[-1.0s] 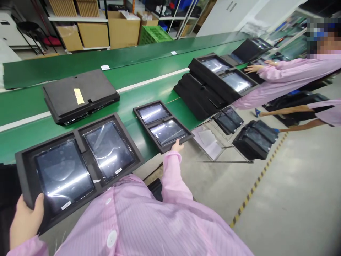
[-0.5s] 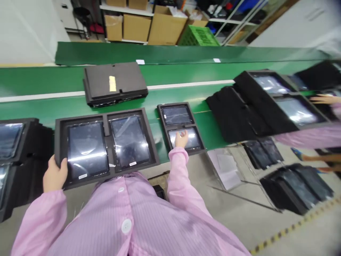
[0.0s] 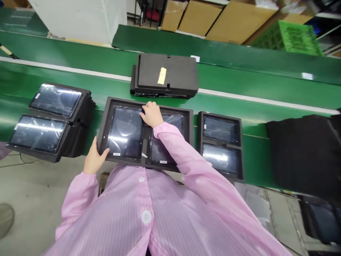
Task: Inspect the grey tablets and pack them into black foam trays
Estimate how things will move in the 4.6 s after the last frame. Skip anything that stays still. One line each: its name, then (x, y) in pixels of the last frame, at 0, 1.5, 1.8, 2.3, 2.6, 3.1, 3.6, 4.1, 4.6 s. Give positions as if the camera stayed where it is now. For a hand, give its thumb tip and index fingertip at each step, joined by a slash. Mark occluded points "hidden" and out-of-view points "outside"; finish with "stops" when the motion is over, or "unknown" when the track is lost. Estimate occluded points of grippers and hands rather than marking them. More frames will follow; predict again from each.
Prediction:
large black foam tray with two tablets: (146, 137) (150, 132) (150, 132) (146, 129) (146, 130) (146, 133) (144, 132) (142, 130) hidden
clear protective film with label: (125, 132) (109, 145) (131, 131) (134, 131) (130, 131) (126, 131) (124, 128) (130, 116) hidden
clear protective film with label: (166, 141) (167, 131) (163, 138) (153, 140) (154, 138) (167, 140) (169, 135) (134, 135) (167, 134)
left hand: (108, 148)/(96, 136) (110, 153)/(100, 142) (110, 153)/(102, 141) (110, 153)/(103, 141) (109, 153)/(102, 141) (114, 137)/(100, 125) (150, 159)/(143, 137) (146, 149)/(140, 135) unknown
right hand: (141, 114)/(142, 111) (121, 149)/(120, 151) (151, 118)/(152, 118) (146, 112)/(145, 111) (148, 105)/(147, 99) (180, 119)/(180, 116) (171, 130)/(170, 130) (118, 159)/(123, 150) (186, 146)/(182, 138)

